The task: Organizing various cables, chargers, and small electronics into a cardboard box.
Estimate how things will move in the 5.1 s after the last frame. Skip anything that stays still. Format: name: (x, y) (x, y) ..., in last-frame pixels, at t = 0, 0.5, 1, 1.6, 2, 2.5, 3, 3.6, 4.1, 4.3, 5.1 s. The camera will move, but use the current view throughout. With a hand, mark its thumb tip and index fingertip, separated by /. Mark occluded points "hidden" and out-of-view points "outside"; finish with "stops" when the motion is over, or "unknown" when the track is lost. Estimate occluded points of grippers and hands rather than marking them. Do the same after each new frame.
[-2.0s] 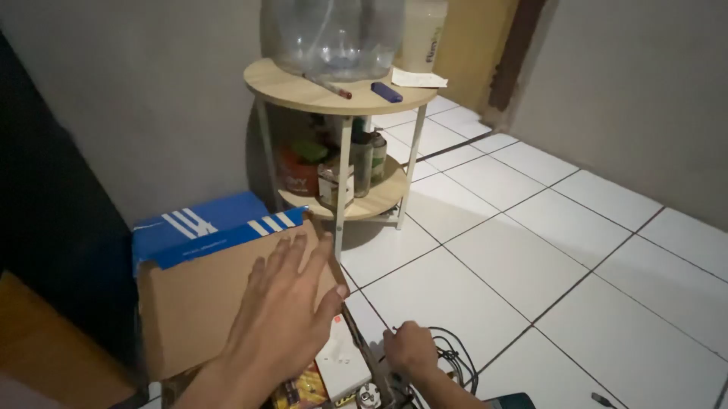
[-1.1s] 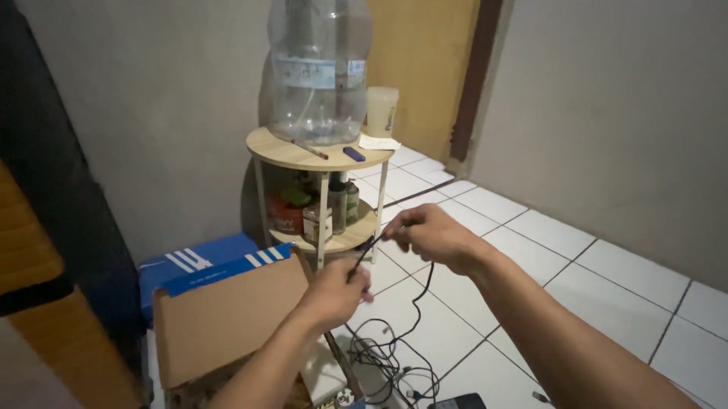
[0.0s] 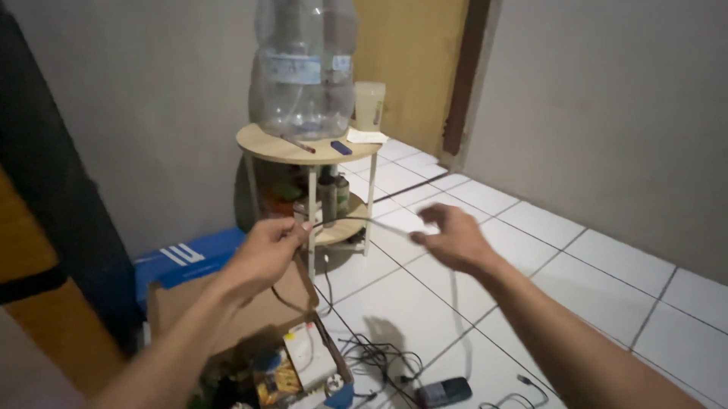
long black cable with white tag: (358, 224) (335, 209) (317, 236) (333, 212) (292, 248) (345, 235) (262, 204) (321, 212) (200, 148) (196, 150) (363, 292)
left hand: (308, 224)/(304, 251) (289, 222)/(296, 245) (312, 227)/(312, 248) (275, 198)/(283, 215) (267, 177)/(290, 186) (329, 199)/(329, 242) (231, 171)/(245, 165) (301, 167)/(293, 198) (163, 113)/(178, 103) (147, 125)/(177, 103) (331, 305)/(332, 328)
right hand: (416, 231)/(419, 213) (364, 203)/(365, 219) (319, 233)/(321, 238) (369, 216)/(375, 230) (337, 295)/(337, 295) (357, 212)/(369, 210) (324, 263)/(307, 282) (366, 207)/(366, 224) (407, 275)/(398, 286) (408, 268)/(397, 284) (425, 257)/(408, 276)

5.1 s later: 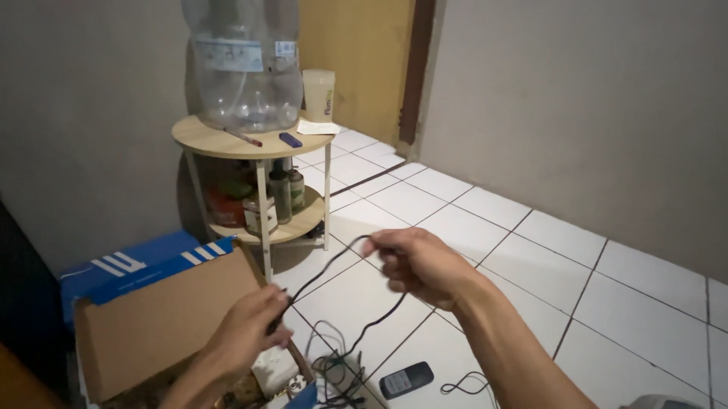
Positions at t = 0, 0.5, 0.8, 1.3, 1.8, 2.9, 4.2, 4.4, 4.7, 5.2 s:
long black cable with white tag: (313, 278) (302, 261) (236, 206) (291, 238) (282, 217) (290, 223) (320, 268) (310, 267) (301, 253) (325, 240)
left hand: (282, 295)/(284, 318) (300, 238)/(298, 264) (217, 162)/(248, 168) (296, 220)/(286, 244) (281, 169)/(278, 190) (264, 187)/(279, 203) (310, 233)/(314, 261) (293, 233)/(302, 255) (274, 223)/(287, 236) (323, 222)/(316, 222)
right hand: (372, 238)/(357, 258) (302, 277)/(298, 248) (309, 253)/(301, 252) (293, 251)/(287, 254) (353, 249)/(337, 270) (355, 274)/(339, 283) (348, 254)/(358, 278) (342, 270)/(333, 277) (329, 293)/(319, 295) (335, 316)/(326, 295)

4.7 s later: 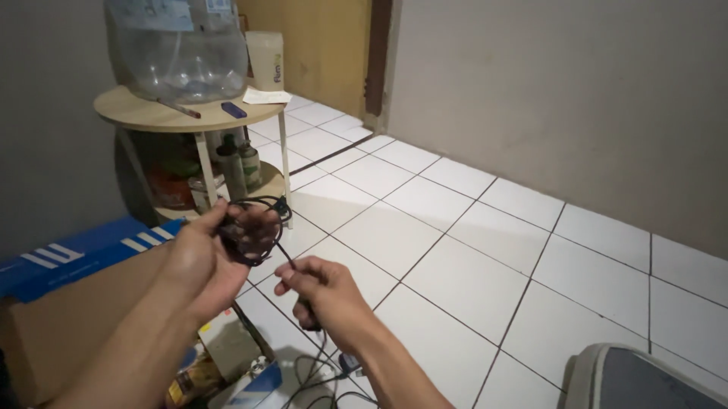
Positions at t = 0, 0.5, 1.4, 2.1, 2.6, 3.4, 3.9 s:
long black cable with white tag: (253, 229) (277, 214) (242, 257) (263, 252) (256, 258) (168, 253) (142, 285)
black USB cable: hidden hidden (334, 384) (310, 385) stops
left hand: (220, 198)/(234, 212) (273, 194)/(269, 195) (258, 249)/(240, 260) (275, 228)/(250, 247) (252, 204)/(268, 229) (143, 213)/(174, 237) (112, 274)/(137, 275)
right hand: (286, 270)/(277, 273) (291, 295)/(283, 273) (304, 340)/(303, 326) (333, 227)/(335, 204) (264, 219)/(276, 233) (157, 210)/(173, 221) (137, 256)/(150, 271)

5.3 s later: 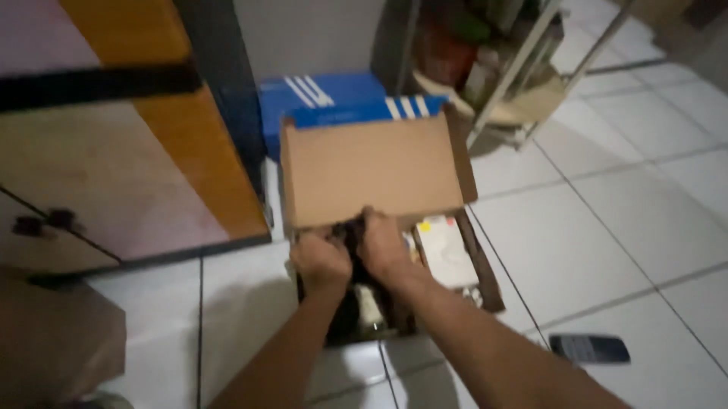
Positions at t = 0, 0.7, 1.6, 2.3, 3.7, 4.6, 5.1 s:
long black cable with white tag: (350, 239) (343, 255) (353, 261) (358, 253) hidden hidden hidden
black USB cable: (593, 393) (593, 393) (593, 393) (593, 393) (487, 349) outside hidden
left hand: (332, 236)/(330, 230) (338, 252)/(328, 252) (349, 265)/(350, 256) (351, 263)/(349, 253) (479, 308)/(484, 299) (579, 252)/(539, 272) (682, 255)/(621, 288)
right hand: (362, 234)/(363, 219) (358, 236)/(357, 230) (374, 273)/(374, 256) (363, 269)/(369, 248) (453, 343)/(460, 342) (649, 270)/(632, 275) (685, 273)/(647, 274)

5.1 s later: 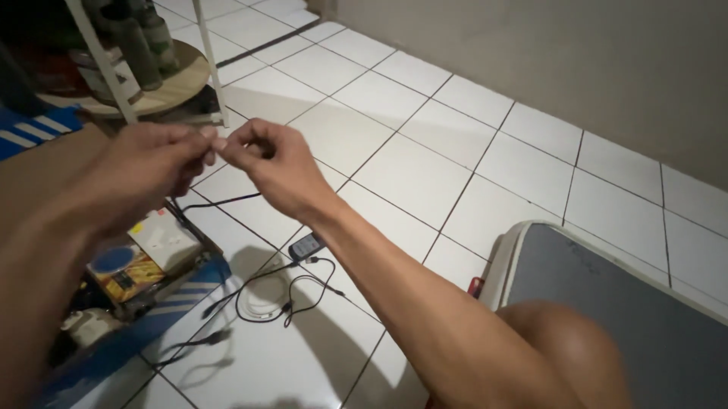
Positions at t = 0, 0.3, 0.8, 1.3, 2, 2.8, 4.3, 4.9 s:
black USB cable: (210, 170) (228, 152) (210, 147) (217, 153) (223, 171) (191, 192) (181, 165) (216, 203)
left hand: (211, 133)/(209, 175) (171, 166)/(168, 202) (171, 164)/(164, 192) (193, 152)/(194, 188) (206, 153)/(210, 185) (202, 157)/(202, 194) (141, 122)/(161, 132) (204, 174)/(211, 209)
right hand: (219, 143)/(230, 157) (276, 142)/(284, 157) (252, 142)/(250, 149) (236, 156)/(233, 157) (222, 174)/(230, 149) (198, 199)/(204, 188) (218, 183)/(209, 170) (221, 175)/(236, 175)

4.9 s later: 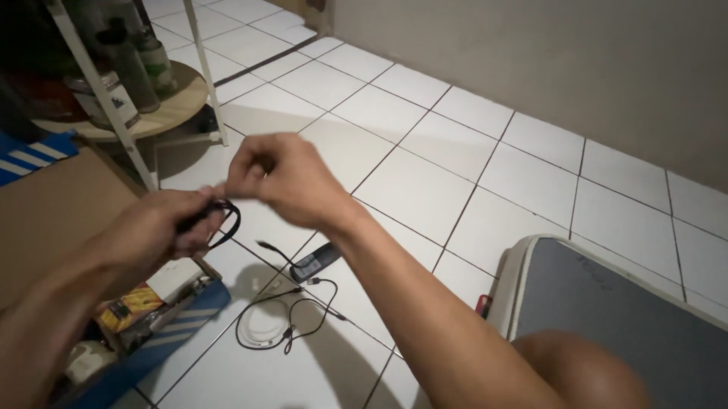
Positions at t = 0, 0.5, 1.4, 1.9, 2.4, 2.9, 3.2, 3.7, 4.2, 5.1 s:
black USB cable: (218, 220) (201, 193) (228, 215) (226, 217) (172, 199) (22, 247) outside outside (67, 328) (94, 331)
left hand: (206, 190)/(213, 225) (173, 154)/(196, 159) (207, 171)/(200, 200) (200, 181)/(212, 211) (148, 184)/(177, 201) outside/(22, 236) outside outside (22, 341)/(19, 335) (85, 355)/(51, 339)
right hand: (224, 192)/(238, 190) (231, 235)/(218, 219) (247, 180)/(241, 188) (239, 187)/(230, 187) (190, 192)/(187, 178) (16, 228)/(24, 220) outside outside (69, 313)/(86, 302) (115, 323)/(123, 322)

